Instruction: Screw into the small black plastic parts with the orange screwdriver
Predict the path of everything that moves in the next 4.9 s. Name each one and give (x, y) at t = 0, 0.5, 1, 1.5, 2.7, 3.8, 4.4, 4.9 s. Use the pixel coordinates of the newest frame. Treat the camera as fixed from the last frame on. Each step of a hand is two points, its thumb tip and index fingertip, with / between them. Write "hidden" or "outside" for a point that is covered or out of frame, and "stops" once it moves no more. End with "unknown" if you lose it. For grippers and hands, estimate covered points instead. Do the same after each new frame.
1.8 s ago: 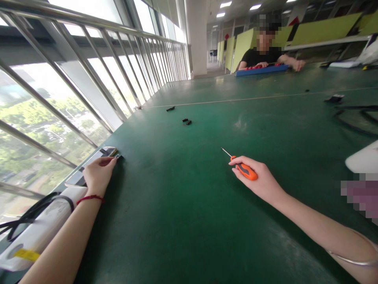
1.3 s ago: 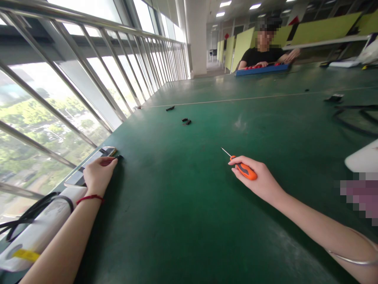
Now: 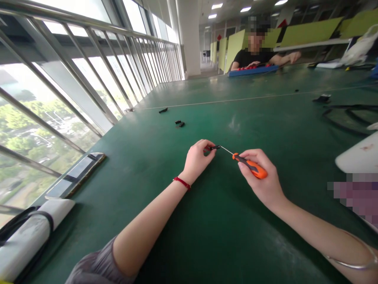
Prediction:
orange and grey screwdriver: (249, 164) (254, 168) (252, 168) (252, 167) (255, 171) (252, 165) stops
small black plastic part: (213, 148) (210, 152) (210, 153) (210, 153) (210, 158) stops
left hand: (214, 151)/(216, 149) (212, 154)/(213, 153) (212, 155)/(214, 154) (212, 155)/(213, 154) (211, 160)/(213, 160) stops

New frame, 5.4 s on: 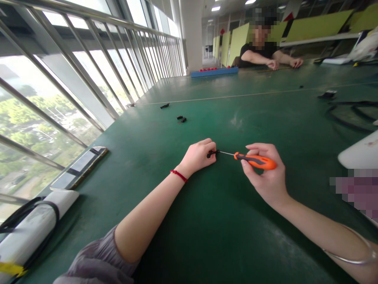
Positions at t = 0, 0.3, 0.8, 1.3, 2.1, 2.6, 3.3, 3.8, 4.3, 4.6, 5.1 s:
right hand: (242, 162)/(246, 152) (239, 162)/(242, 160) (239, 163)/(242, 161) (238, 164)/(239, 160) (239, 161)/(241, 158) (237, 162)/(239, 161) (238, 162)/(241, 159) (238, 163)/(241, 160) (237, 163)/(240, 159) (241, 162)/(243, 153) (241, 161)/(244, 153)

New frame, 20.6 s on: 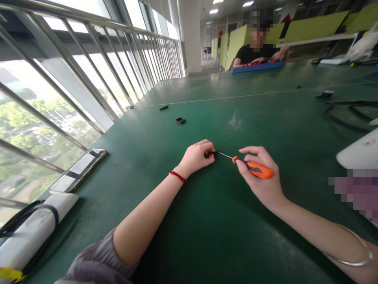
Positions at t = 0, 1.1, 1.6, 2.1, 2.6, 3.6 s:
orange and grey screwdriver: (251, 166) (251, 169) (251, 168) (251, 162) (252, 167) (259, 174)
small black plastic part: (210, 153) (210, 154) (210, 154) (210, 154) (210, 153) (213, 161)
left hand: (211, 156)/(213, 156) (211, 156)/(213, 155) (211, 156)/(213, 155) (211, 156)/(213, 156) (211, 156)/(213, 156) (213, 164)/(217, 163)
right hand: (237, 162)/(240, 156) (235, 164)/(238, 157) (237, 163)/(239, 158) (238, 162)/(242, 155) (239, 162)/(243, 154) (244, 169)/(252, 171)

